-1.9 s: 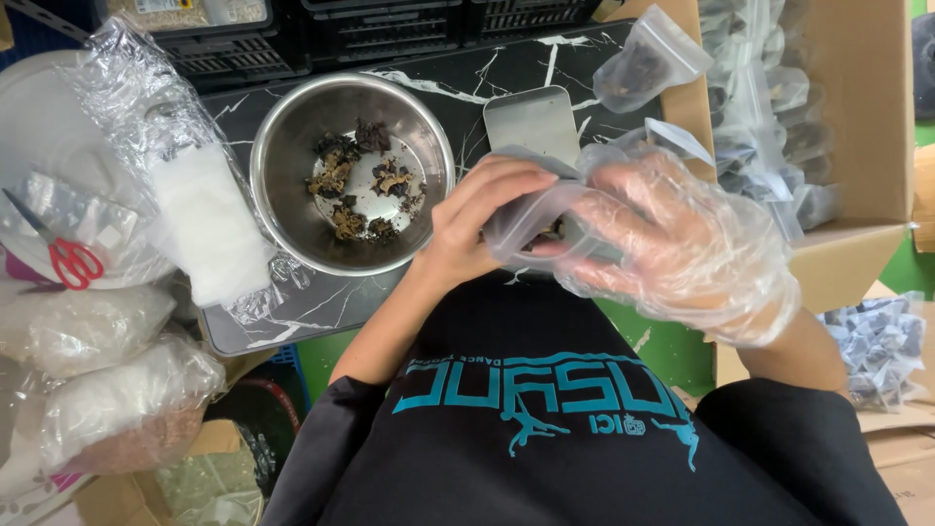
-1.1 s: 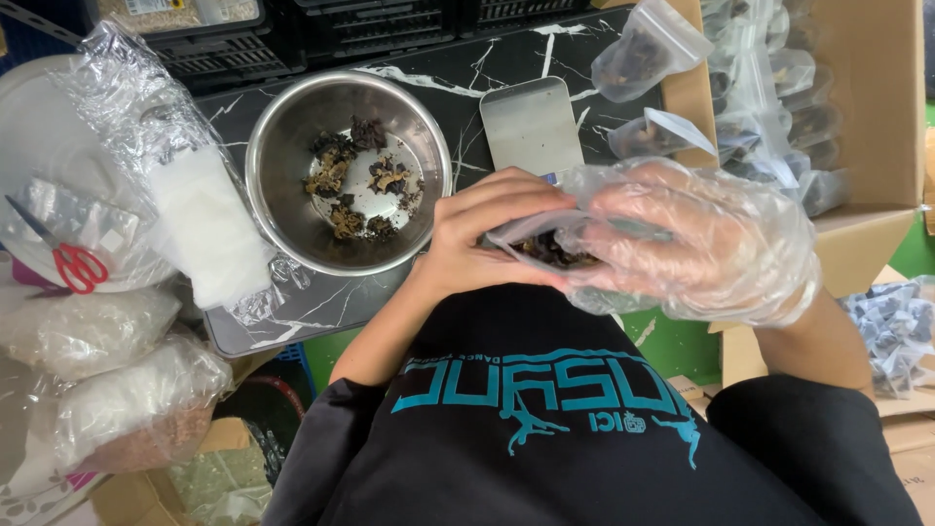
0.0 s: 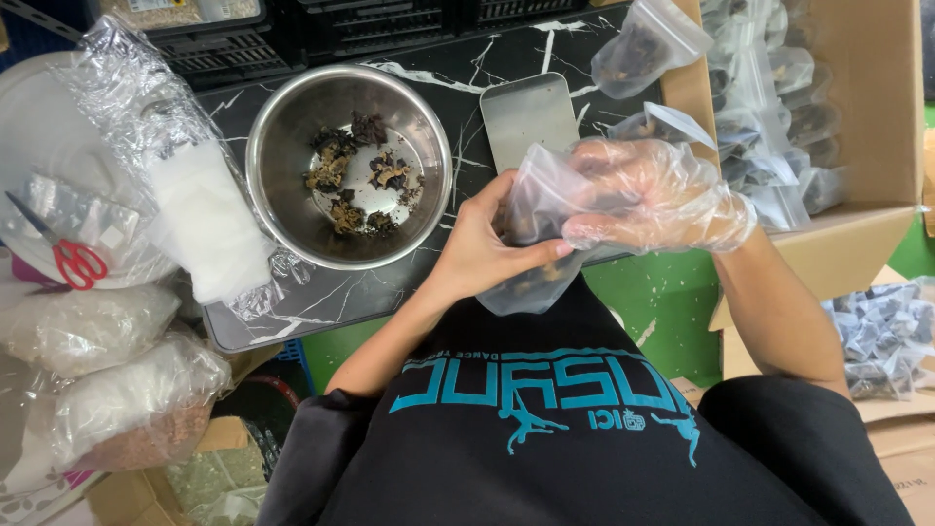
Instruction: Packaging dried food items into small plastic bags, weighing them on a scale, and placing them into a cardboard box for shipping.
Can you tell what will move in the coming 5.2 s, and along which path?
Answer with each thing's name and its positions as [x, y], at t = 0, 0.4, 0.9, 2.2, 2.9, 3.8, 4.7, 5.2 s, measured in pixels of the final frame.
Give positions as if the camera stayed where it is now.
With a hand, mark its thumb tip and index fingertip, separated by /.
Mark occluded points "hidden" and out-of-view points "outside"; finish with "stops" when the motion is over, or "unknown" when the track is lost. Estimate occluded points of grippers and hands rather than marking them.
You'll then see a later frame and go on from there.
filled translucent zip pouch: [538, 234] [539, 234] [531, 240] [514, 212] [513, 204] [571, 207] [608, 208] [598, 114]
left hand: [565, 252]/[551, 184] [571, 244]/[555, 191] [559, 230]/[545, 188] [493, 170]/[492, 159] [501, 181]/[497, 172] [542, 209]/[531, 200] [600, 186]/[604, 179] [570, 84]/[573, 95]
right hand: [575, 233]/[573, 211] [573, 235]/[568, 187] [555, 234]/[540, 209] [534, 159]/[536, 146] [516, 167]/[523, 157] [611, 155]/[604, 147] [640, 187]/[653, 183] [651, 183]/[701, 150]

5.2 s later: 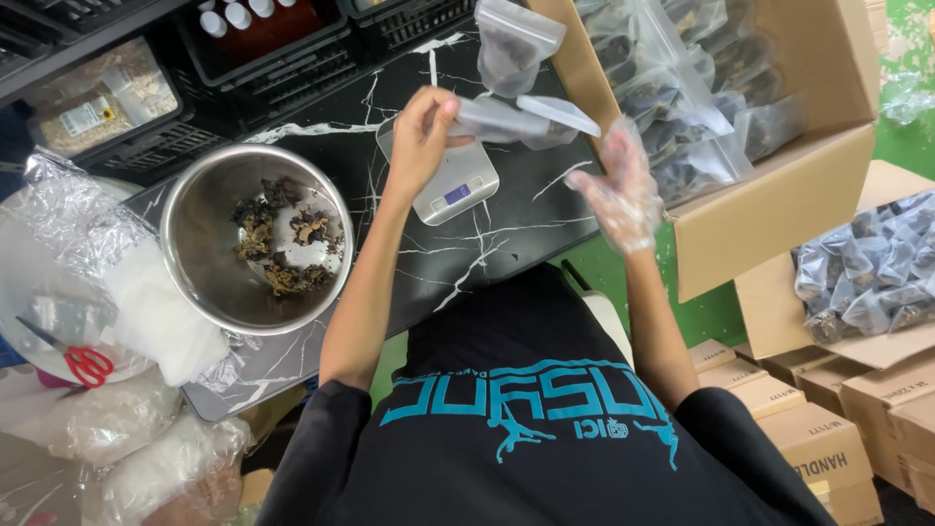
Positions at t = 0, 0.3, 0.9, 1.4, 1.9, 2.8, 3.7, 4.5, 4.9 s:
filled translucent zip pouch: [489, 121] [492, 100] [484, 99] [488, 143] [474, 115] [539, 82] [524, 82] [557, 75] [563, 57]
filled translucent zip pouch: [514, 47] [514, 47] [532, 31] [546, 38] outside outside hidden hidden hidden
filled translucent zip pouch: [552, 123] [554, 108] [535, 98] [553, 101] [663, 55] outside outside hidden hidden
left hand: [450, 102]/[459, 110] [466, 67]/[470, 69] [503, 131]/[498, 60] [508, 132]/[535, 46] [544, 68]/[537, 2] outside outside [668, 8]/outside outside
right hand: [569, 173]/[614, 125] [531, 140]/[579, 72] [527, 137]/[549, 101] [565, 95]/[543, 95] [639, 85]/[645, 57] outside [670, 26]/[663, 6] [656, 1]/outside [657, 13]/outside

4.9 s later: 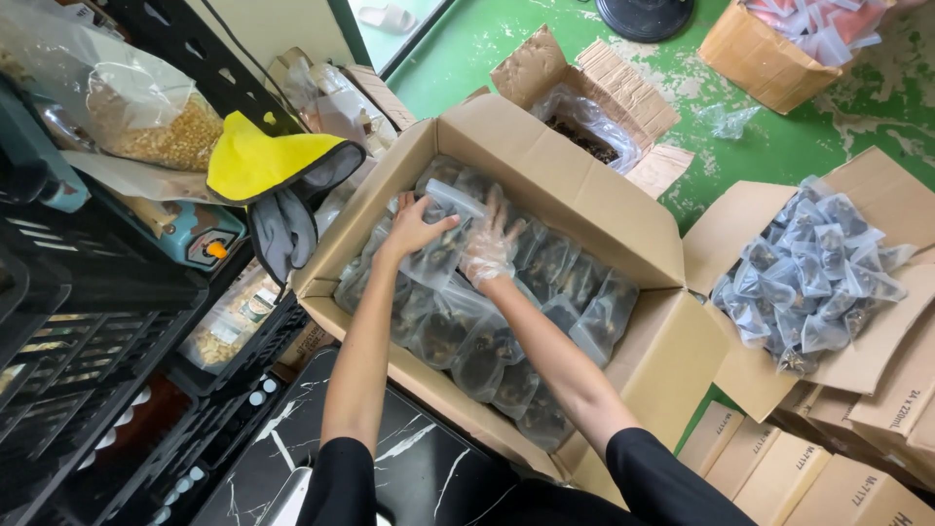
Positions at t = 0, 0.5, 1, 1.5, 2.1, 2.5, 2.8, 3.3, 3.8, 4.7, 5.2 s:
filled translucent zip pouch: [438, 238] [459, 209] [476, 241] [476, 241] hidden hidden hidden hidden hidden hidden hidden
left hand: [460, 222]/[438, 196] [464, 200]/[440, 185] [482, 251]/[499, 256] [487, 411]/[491, 396] outside/[453, 525] outside outside outside outside outside outside
right hand: [464, 241]/[479, 205] [505, 234]/[505, 226] [515, 235]/[548, 226] [463, 302]/[462, 251] [430, 471]/[422, 448] [383, 520]/[375, 514] outside/[378, 523] outside outside outside outside

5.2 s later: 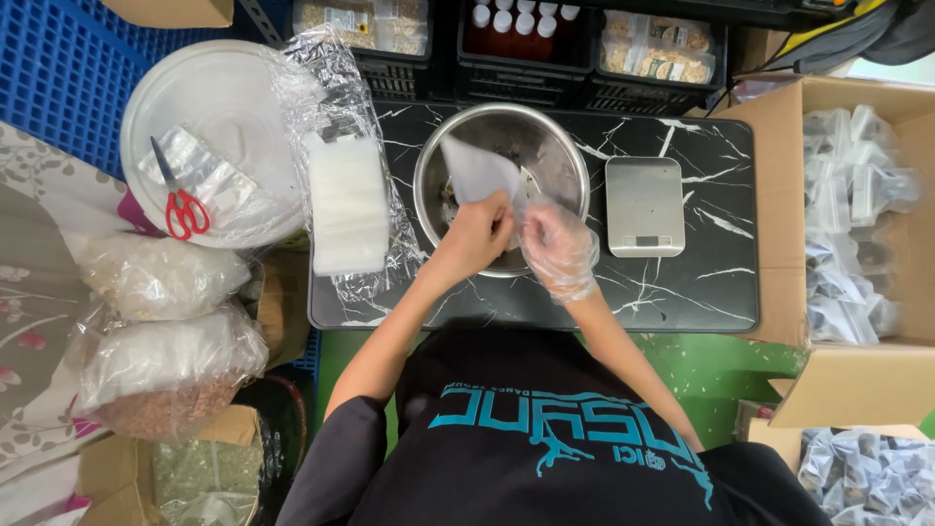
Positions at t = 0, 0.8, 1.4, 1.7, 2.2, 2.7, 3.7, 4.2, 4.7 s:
translucent zip pouch: [481, 178] [532, 170] [532, 186] [529, 185] [512, 176] [399, 190] [443, 283] [412, 227] [435, 202]
small clump of dried mushrooms: hidden hidden hidden hidden hidden hidden [470, 176] [485, 145] [444, 203]
left hand: [510, 217]/[499, 216] [490, 155]/[468, 122] [479, 151]/[477, 138] [473, 154]/[463, 135] [437, 165]/[424, 160] [448, 207]/[415, 142] [380, 263]/[404, 201] [442, 269]/[399, 194] [476, 244]/[410, 158]
right hand: [528, 217]/[531, 214] [572, 228]/[568, 171] [542, 232]/[555, 182] [549, 234]/[560, 182] [556, 221]/[556, 173] [470, 166]/[466, 159] [477, 201]/[459, 168] [487, 169]/[483, 129] [452, 222]/[426, 152]

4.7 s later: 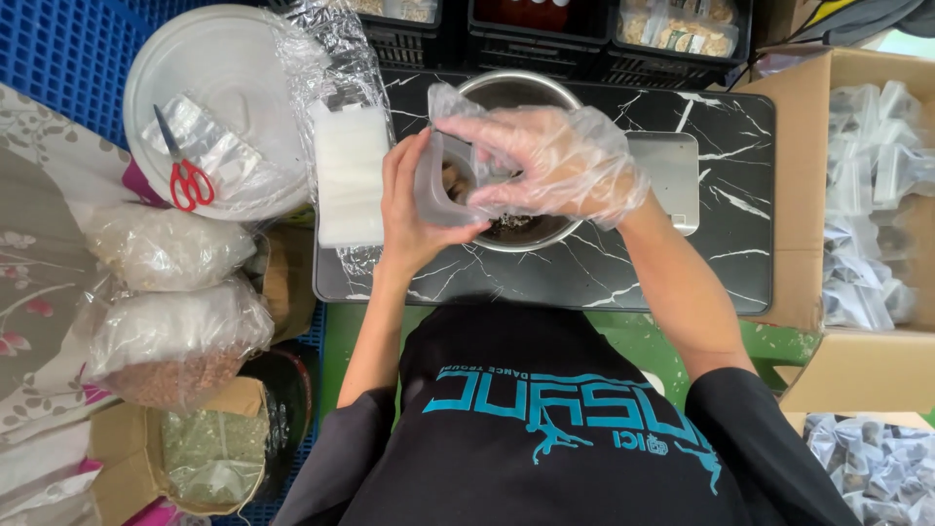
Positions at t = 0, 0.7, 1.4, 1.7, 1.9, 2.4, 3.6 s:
translucent zip pouch: [450, 181] [407, 228] [444, 217] [436, 202] [387, 174] [405, 155] [464, 209]
small clump of dried mushrooms: [459, 183] [442, 264] [431, 267] [428, 238] [414, 204] [420, 192] [436, 246]
handful of dried mushrooms: hidden [486, 142] [493, 131] [475, 98] [484, 107] hidden hidden
left hand: [490, 226]/[426, 134] [371, 257]/[370, 143] [418, 148]/[497, 162] [404, 162]/[448, 127] [333, 210]/[361, 105] [314, 130]/[391, 70] [456, 128]/[521, 137]
right hand: [471, 203]/[447, 128] [473, 157]/[479, 123] [486, 143]/[480, 113] [477, 105]/[469, 84] [482, 106]/[484, 94] [475, 213]/[477, 199] [510, 188]/[489, 166]

